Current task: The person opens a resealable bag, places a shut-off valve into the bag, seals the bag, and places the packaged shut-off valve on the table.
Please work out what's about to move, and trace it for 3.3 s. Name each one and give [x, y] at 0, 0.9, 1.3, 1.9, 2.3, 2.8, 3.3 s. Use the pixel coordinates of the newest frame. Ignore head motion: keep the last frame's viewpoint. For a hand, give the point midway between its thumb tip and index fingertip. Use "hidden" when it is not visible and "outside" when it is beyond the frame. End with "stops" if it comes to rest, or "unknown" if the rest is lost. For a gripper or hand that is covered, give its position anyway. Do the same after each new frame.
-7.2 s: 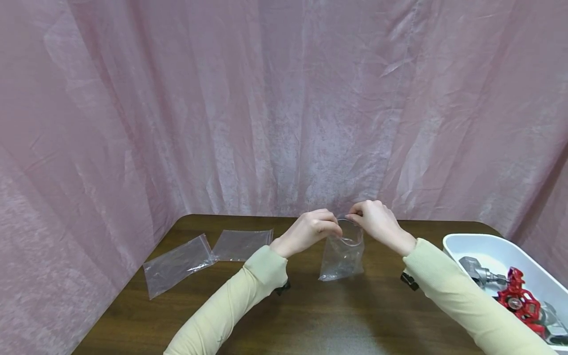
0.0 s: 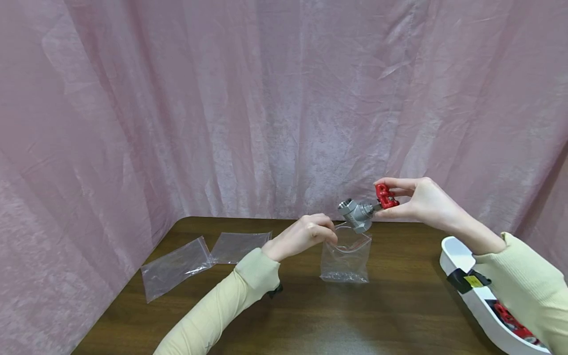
clear resealable plastic bag: hidden [339, 260] [340, 259] [339, 263] [340, 270] [341, 274] [341, 274]
metal shut-off valve with red handwheel: hidden [356, 232] [351, 237] [345, 250] [343, 259] [342, 268] [342, 268]

